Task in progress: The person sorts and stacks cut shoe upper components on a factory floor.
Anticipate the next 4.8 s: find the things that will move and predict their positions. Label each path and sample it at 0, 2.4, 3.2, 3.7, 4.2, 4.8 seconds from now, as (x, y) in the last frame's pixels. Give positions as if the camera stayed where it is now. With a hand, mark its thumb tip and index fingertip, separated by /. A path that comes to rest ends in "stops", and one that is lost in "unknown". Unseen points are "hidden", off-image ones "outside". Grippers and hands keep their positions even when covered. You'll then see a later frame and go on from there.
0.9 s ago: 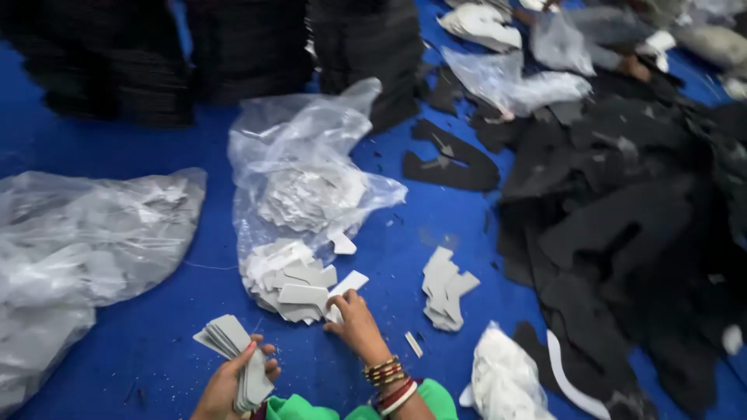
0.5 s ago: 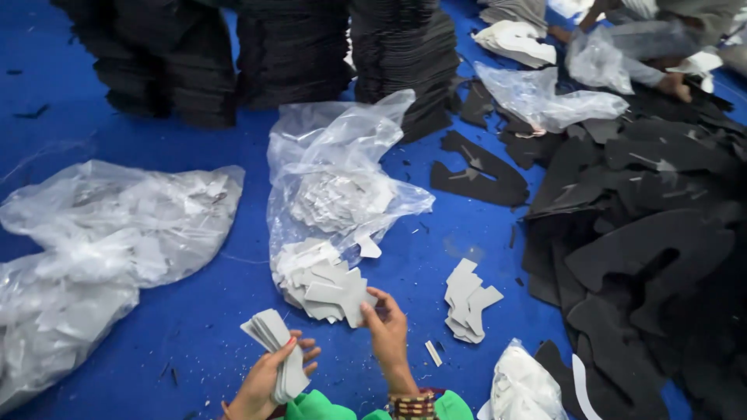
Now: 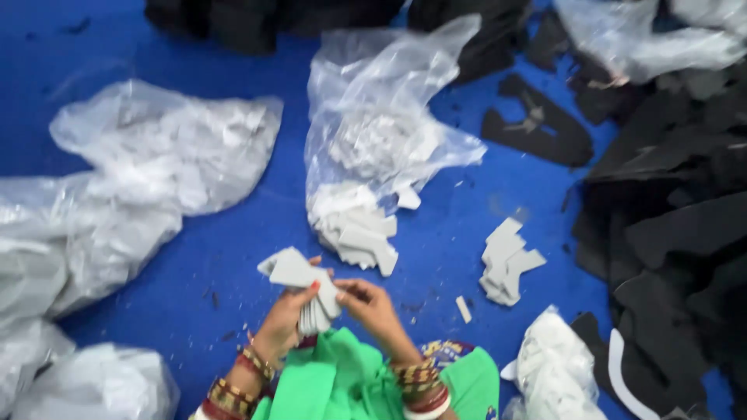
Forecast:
stack of grey shoe pieces: (306, 292) (331, 277) (346, 284) (350, 287) (349, 291) (338, 287)
left hand: (316, 283)/(319, 261) (352, 286)/(349, 269) (351, 300)/(348, 274) (353, 308)/(343, 276) (355, 312)/(353, 279) (350, 300)/(353, 286)

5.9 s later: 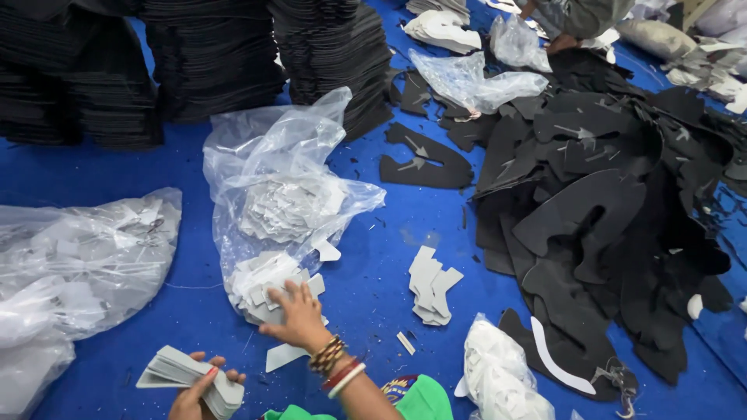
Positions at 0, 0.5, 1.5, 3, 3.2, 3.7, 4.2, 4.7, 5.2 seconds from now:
stack of grey shoe pieces: (196, 378) (212, 362) (210, 353) (239, 349) (234, 346) (216, 349) (217, 350) (226, 351) (230, 347)
small bunch of grey shoe pieces: (301, 299) (295, 330) (261, 314) stops
grey L-shaped shoe piece: hidden hidden (320, 328) (247, 342) hidden hidden hidden hidden hidden
grey L-shaped shoe piece: hidden hidden hidden (303, 296) (319, 289) (409, 245) (408, 251) hidden hidden
left hand: (211, 372)/(201, 355) (226, 359)/(219, 341) (232, 350)/(232, 327) (249, 338)/(261, 317) (250, 342)/(255, 320) (229, 340)/(234, 321) (231, 341)/(233, 320) (243, 344)/(245, 325) (248, 344)/(251, 325)
right hand: (263, 332)/(271, 292) (302, 373)/(292, 340) (329, 321)/(332, 310) (307, 299)/(307, 291) (320, 304)/(326, 278) (425, 261)/(426, 254) (282, 323)/(288, 300) (312, 297)/(315, 300) (326, 300)/(313, 277)

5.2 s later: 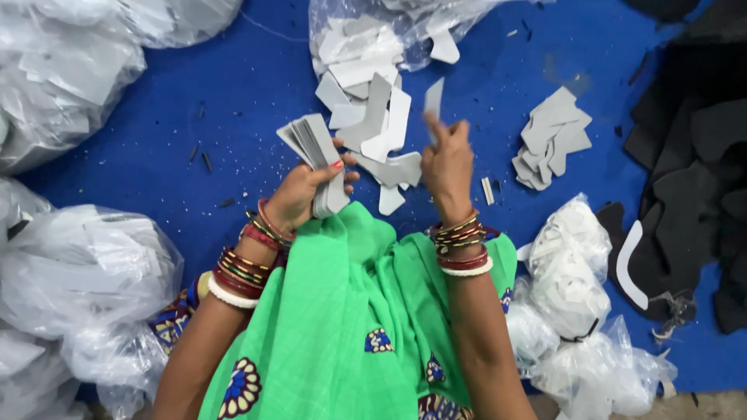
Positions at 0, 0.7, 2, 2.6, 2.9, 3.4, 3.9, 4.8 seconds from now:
stack of grey shoe pieces: (317, 161) (295, 164) (253, 159) (296, 168) (315, 170) (347, 171) (317, 164) (306, 166)
small bunch of grey shoe pieces: (379, 134) (394, 139) (452, 194) (408, 200) stops
grey L-shaped shoe piece: hidden hidden (431, 147) (440, 157) (430, 181) (379, 165) (556, 131) (557, 141)
left hand: (337, 165)/(342, 145) (316, 168)/(318, 143) (273, 163)/(267, 142) (314, 171)/(315, 146) (337, 174)/(340, 148) (367, 184)/(377, 179) (338, 168)/(347, 153) (318, 160)/(331, 141)
right hand: (432, 149)/(426, 115) (361, 174)/(379, 146) (397, 172)/(410, 151) (457, 147)/(452, 145) (445, 150)/(442, 141) (382, 175)/(384, 160) (544, 151)/(563, 153) (375, 137)/(378, 130)

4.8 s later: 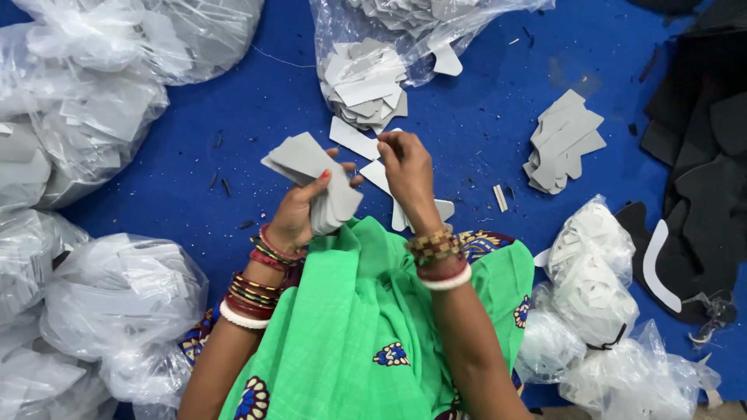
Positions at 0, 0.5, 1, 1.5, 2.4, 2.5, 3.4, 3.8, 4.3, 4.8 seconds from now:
stack of grey shoe pieces: (315, 177) (303, 174) (331, 179) (315, 172) (294, 171) (295, 168) (311, 182) (311, 184) (293, 181) (295, 182)
white L-shaped shoe piece: (356, 140) (376, 117) (388, 167) hidden hidden hidden hidden hidden hidden hidden
grey L-shaped shoe piece: hidden hidden hidden (431, 215) (544, 152) (564, 140) (564, 140) hidden hidden hidden
white L-shaped shoe piece: hidden hidden hidden (416, 187) (416, 187) (416, 187) (337, 182) hidden hidden hidden
grey L-shaped shoe piece: hidden hidden hidden hidden (406, 168) (406, 168) (406, 168) (409, 159) (433, 157) (553, 151)
left hand: (325, 171)/(337, 151) (330, 180)/(330, 151) (343, 180)/(354, 162) (336, 169)/(337, 145) (312, 167)/(314, 144) (315, 167)/(317, 145) (330, 184)/(331, 154) (330, 183)/(331, 155) (316, 180)/(312, 155) (319, 181)/(315, 155)
right hand: (380, 143)/(383, 136) (394, 135)/(395, 126) (410, 161)/(402, 150) (365, 212)/(386, 186) (536, 155)/(538, 148) (554, 149)/(593, 147) (364, 227)/(355, 202) (427, 179)/(428, 177) (449, 177)/(444, 164) (469, 171)/(476, 175)

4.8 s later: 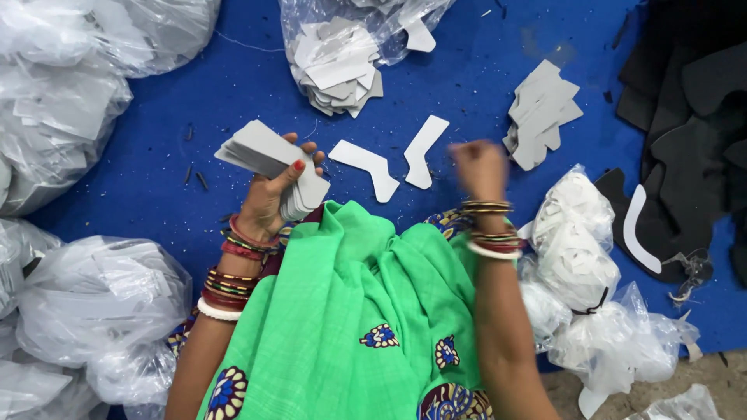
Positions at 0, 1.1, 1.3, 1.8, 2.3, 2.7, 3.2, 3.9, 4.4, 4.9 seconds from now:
stack of grey shoe pieces: (275, 166) (287, 168) (279, 162) (257, 166) (226, 194) (252, 179) (281, 180) (275, 174) (303, 164) (286, 166)
heap of grey and white shoe pieces: (336, 66) (336, 66) (336, 66) (336, 66) (368, 90) (410, 147) (372, 137) stops
white L-shaped shoe piece: (421, 152) (290, 155) hidden hidden hidden hidden hidden hidden hidden hidden
white L-shaped shoe piece: (368, 166) (362, 165) (374, 141) (532, 117) hidden hidden hidden hidden hidden hidden
white L-shaped shoe piece: hidden hidden hidden hidden hidden hidden (386, 148) (409, 149) (317, 149) hidden
left hand: (300, 163)/(295, 136) (312, 164)/(309, 141) (307, 160)/(303, 138) (280, 163)/(278, 142) (252, 190)/(244, 167) (268, 174)/(261, 150) (301, 175)/(300, 151) (291, 169)/(289, 145) (320, 172)/(330, 170) (311, 164)/(304, 135)
right hand: (453, 148)/(461, 153) (377, 185)/(385, 159) (385, 170)/(389, 160) (429, 114)/(440, 101) (313, 125)/(336, 91) (352, 152)/(389, 109) (393, 177)/(402, 155) (419, 155)/(426, 136) (323, 182)/(320, 162) (314, 203)/(325, 182)

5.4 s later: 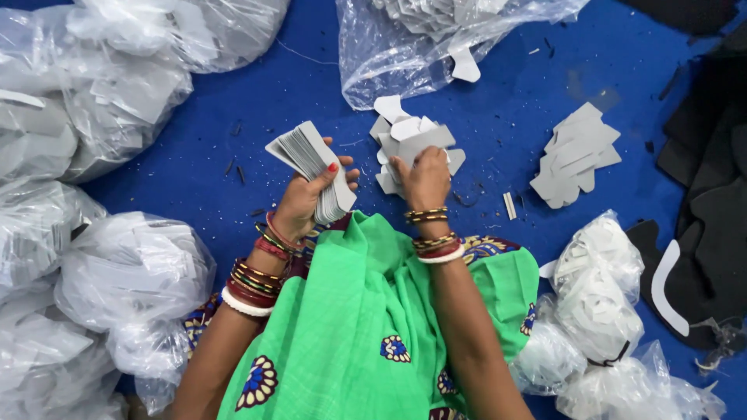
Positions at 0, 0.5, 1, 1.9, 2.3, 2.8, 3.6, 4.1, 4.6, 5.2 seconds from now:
stack of grey shoe pieces: (313, 168) (308, 168) (312, 167) (309, 167) (306, 167) (326, 178) (307, 170) (295, 164) (291, 163) (325, 177)
grey L-shaped shoe piece: (420, 145) (567, 131) (567, 129) (567, 129) hidden hidden hidden hidden hidden hidden
grey L-shaped shoe piece: hidden (423, 151) (418, 146) (324, 173) hidden hidden hidden hidden hidden hidden
grey L-shaped shoe piece: hidden hidden hidden (432, 128) (472, 135) (342, 176) hidden hidden hidden hidden
grey L-shaped shoe piece: hidden hidden hidden hidden hidden hidden (391, 166) (402, 166) (565, 137) (547, 136)
white L-shaped shoe piece: hidden hidden hidden hidden hidden hidden hidden hidden (412, 171) (395, 174)
left hand: (333, 167)/(330, 142) (327, 167)/(324, 142) (332, 168)/(332, 143) (328, 167)/(334, 136) (324, 167)/(337, 143) (338, 174)/(356, 154) (331, 173)/(345, 161) (321, 164)/(327, 146) (315, 163)/(317, 143) (344, 178)/(350, 159)
right hand: (395, 159)/(421, 159) (545, 152)/(562, 149) (430, 143)/(437, 135) (420, 158)/(424, 131) (472, 140)/(474, 133) (358, 181)/(363, 167) (405, 157)/(409, 150) (435, 175)/(439, 169) (563, 165)/(579, 163) (383, 181)/(392, 180)

